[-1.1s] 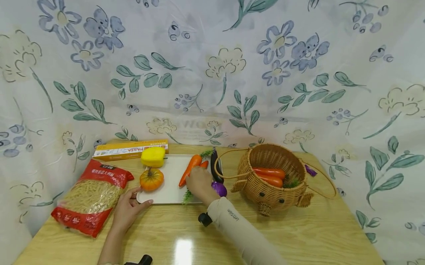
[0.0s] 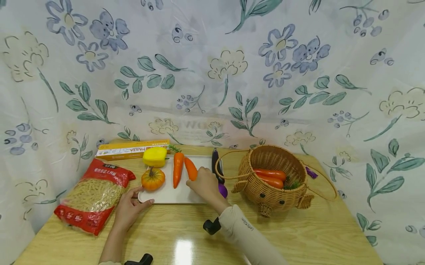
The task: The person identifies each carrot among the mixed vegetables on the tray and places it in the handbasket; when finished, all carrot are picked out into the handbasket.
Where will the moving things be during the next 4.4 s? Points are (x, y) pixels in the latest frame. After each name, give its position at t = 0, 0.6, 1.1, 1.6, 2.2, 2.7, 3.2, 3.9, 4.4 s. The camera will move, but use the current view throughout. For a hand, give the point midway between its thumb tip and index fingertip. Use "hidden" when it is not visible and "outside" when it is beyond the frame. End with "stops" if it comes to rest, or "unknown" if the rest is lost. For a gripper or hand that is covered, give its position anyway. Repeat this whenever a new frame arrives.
orange carrot with green top: (191, 169) (192, 170) (201, 170) (217, 164) (236, 159) (257, 156) (274, 155) (270, 162) (267, 168)
right hand: (188, 180) (193, 176) (202, 174) (218, 167) (236, 162) (260, 159) (277, 157) (272, 163) (268, 168)

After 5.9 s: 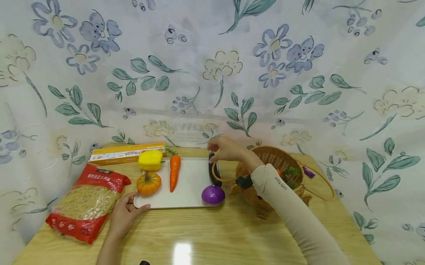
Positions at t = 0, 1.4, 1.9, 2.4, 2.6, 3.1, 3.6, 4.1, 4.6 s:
orange carrot with green top: (175, 172) (175, 178) (175, 182) (178, 183) (176, 181) (174, 176) (186, 170) (208, 167) (225, 157)
right hand: (204, 157) (171, 171) (179, 175) (184, 178) (182, 178) (178, 177) (190, 171) (210, 168) (226, 160)

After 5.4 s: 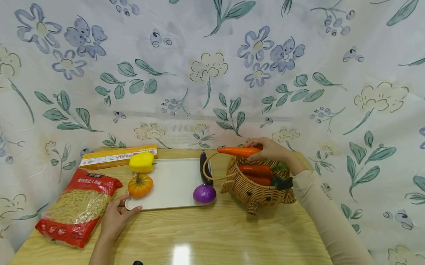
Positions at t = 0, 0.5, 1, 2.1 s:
orange carrot with green top: (240, 152) (256, 155) (257, 157) (251, 168)
right hand: (242, 154) (256, 158) (259, 162) (253, 169)

